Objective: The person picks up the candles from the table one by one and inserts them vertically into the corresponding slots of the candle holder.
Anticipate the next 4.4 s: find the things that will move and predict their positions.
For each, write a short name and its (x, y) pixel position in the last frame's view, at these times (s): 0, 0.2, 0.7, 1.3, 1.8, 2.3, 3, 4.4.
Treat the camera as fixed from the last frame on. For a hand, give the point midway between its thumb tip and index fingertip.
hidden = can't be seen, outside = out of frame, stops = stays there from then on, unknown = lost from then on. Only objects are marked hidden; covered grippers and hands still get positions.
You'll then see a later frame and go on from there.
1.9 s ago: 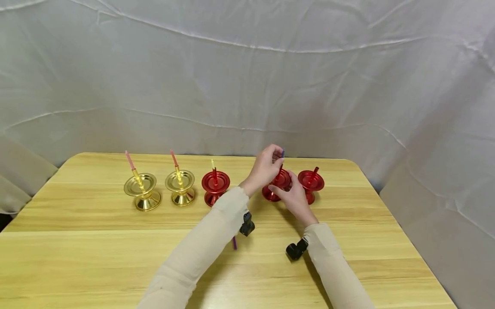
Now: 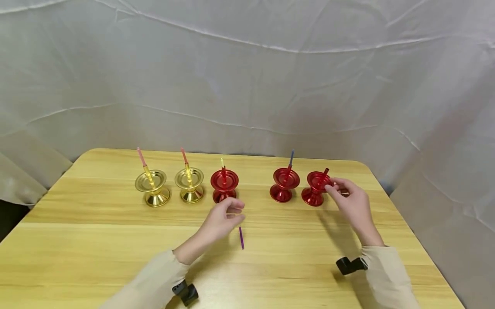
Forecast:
purple candle: (241, 238) (241, 238) (241, 238) (242, 239) (241, 232) (249, 217) (300, 191) (327, 164)
left hand: (245, 211) (238, 219) (240, 233) (243, 238) (240, 235) (251, 221) (304, 192) (331, 163)
right hand: (329, 183) (338, 179) (331, 183) (326, 183) (326, 181) stops

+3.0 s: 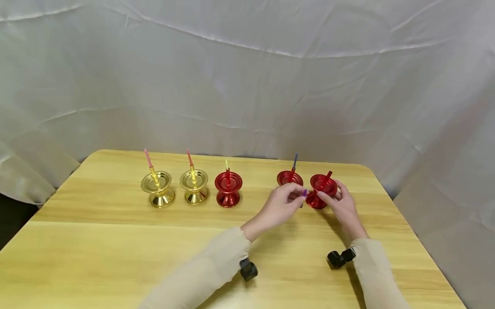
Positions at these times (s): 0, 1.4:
purple candle: (303, 194) (330, 167)
left hand: (308, 194) (335, 166)

